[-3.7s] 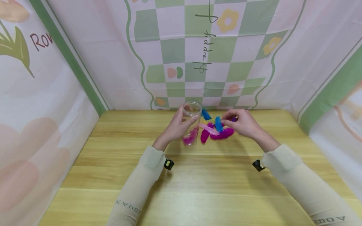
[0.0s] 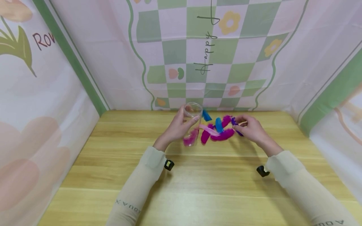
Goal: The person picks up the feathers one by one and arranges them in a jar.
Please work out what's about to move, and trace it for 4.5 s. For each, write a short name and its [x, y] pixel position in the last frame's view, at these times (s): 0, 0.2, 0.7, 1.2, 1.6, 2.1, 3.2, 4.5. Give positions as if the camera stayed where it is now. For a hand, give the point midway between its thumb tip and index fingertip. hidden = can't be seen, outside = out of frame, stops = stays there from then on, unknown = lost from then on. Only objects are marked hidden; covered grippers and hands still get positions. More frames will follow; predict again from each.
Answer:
right hand: [241, 124] [241, 124] [242, 124] [243, 126] [243, 127] [243, 128] [242, 131] [242, 131]

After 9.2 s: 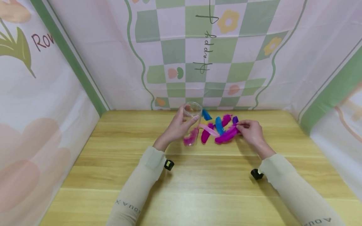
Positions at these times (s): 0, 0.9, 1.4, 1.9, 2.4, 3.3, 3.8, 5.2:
large magenta feather: [227, 136] [225, 134] [225, 133] [224, 132] [223, 131] [226, 131] [226, 130] [223, 128]
right hand: [244, 125] [242, 124] [243, 123] [242, 123] [242, 122] [242, 120] [241, 119] [239, 115]

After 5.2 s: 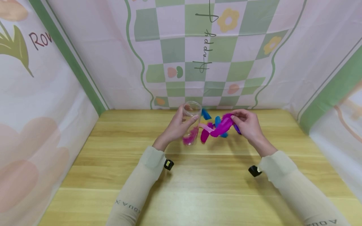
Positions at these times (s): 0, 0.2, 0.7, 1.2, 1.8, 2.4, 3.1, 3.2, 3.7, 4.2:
right hand: [238, 115] [238, 114] [239, 113] [238, 113] [238, 113] [236, 112] [235, 110] stops

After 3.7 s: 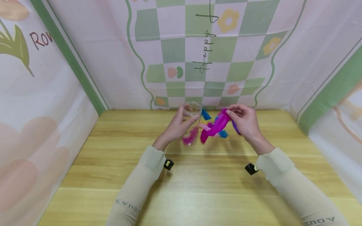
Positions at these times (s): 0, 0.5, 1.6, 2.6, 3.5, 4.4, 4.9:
large magenta feather: [218, 124] [218, 122] [215, 120] [213, 117] [213, 112] [215, 103] [214, 99]
right hand: [235, 110] [233, 109] [229, 105] [228, 103] [229, 98] [235, 90] [235, 87]

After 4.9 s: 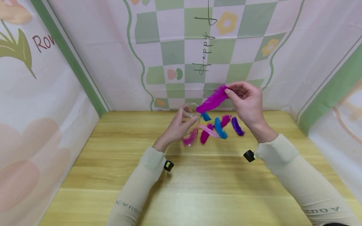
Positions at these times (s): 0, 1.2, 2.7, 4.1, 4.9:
large magenta feather: [213, 100] [207, 100] [197, 107] [192, 110] [190, 112]
right hand: [233, 89] [227, 88] [214, 98] [207, 101] [205, 105]

